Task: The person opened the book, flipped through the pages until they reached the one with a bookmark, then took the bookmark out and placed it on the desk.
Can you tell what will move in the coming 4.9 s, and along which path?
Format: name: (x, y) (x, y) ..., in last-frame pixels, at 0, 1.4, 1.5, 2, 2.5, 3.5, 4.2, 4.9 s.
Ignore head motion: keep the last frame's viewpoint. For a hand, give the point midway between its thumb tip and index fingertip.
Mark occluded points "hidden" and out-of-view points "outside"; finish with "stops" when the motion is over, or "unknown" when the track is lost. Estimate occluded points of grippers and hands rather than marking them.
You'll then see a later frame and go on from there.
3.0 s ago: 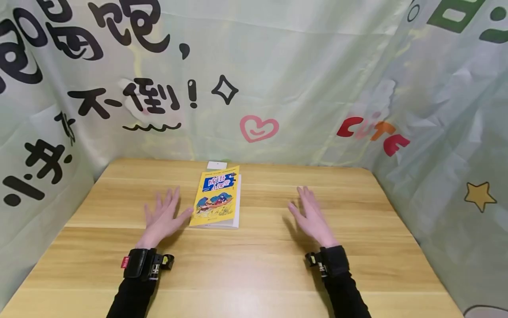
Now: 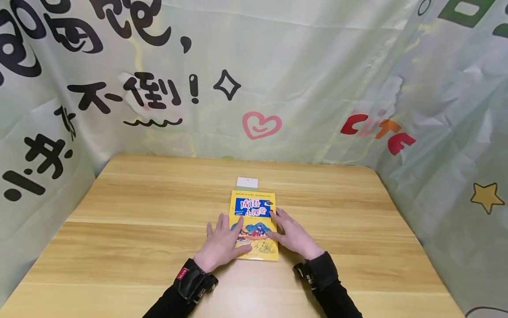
yellow paperback book: (254, 224) (256, 227) (256, 227) (256, 227) (257, 226) (248, 222) (237, 221) (237, 221)
left hand: (251, 233) (253, 242) (254, 243) (255, 245) (251, 250) (225, 215) (251, 247) (253, 247)
right hand: (273, 223) (267, 251) (268, 253) (271, 256) (266, 242) (264, 246) (269, 252) (277, 252)

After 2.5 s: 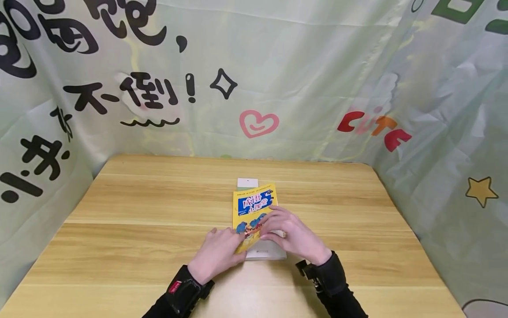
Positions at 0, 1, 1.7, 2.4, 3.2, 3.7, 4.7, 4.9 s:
yellow paperback book: (256, 223) (247, 221) (236, 219) stops
left hand: (249, 248) (223, 213) (250, 245) (252, 245) (251, 231) (234, 212) (238, 234) (243, 235)
right hand: (265, 240) (263, 244) (268, 250) (276, 249) (274, 226) (266, 248) (270, 249) (271, 250)

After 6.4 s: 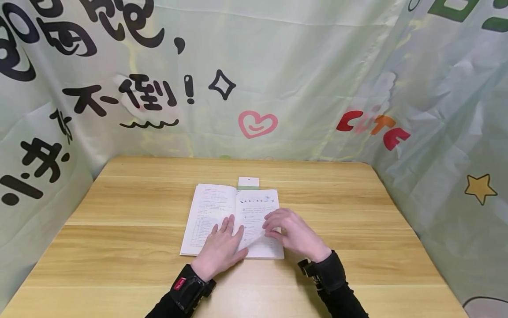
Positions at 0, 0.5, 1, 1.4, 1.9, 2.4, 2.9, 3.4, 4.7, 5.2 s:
left hand: (249, 240) (245, 234) (237, 218) (232, 216) (240, 235) (246, 239) (247, 245) stops
right hand: (269, 236) (273, 230) (262, 252) (264, 253) (265, 251) (265, 251) (268, 254) (270, 253) unknown

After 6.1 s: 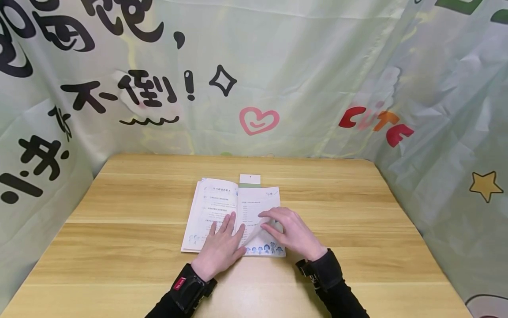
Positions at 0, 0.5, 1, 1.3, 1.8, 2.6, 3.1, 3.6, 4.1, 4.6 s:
right hand: (263, 224) (263, 224) (264, 222) (263, 223) (263, 222) (263, 222) (271, 223) (261, 243) (264, 249) (266, 241)

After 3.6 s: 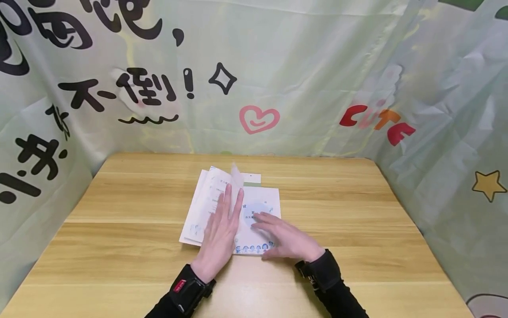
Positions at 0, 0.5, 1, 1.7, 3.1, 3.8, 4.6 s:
green and white bookmark: (252, 180) (252, 180) (252, 180) (252, 180) (252, 180) (247, 201) (257, 202)
left hand: (236, 213) (234, 220) (253, 242) (235, 210) (243, 235) stops
right hand: (261, 243) (264, 249) (267, 241) (265, 229) (257, 218) (258, 209) (269, 211)

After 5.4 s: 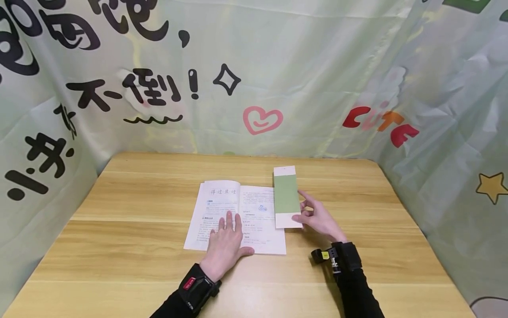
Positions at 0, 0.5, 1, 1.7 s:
green and white bookmark: (287, 197) (295, 197) (301, 199) (299, 201)
right hand: (300, 205) (307, 205) (314, 208) (315, 212)

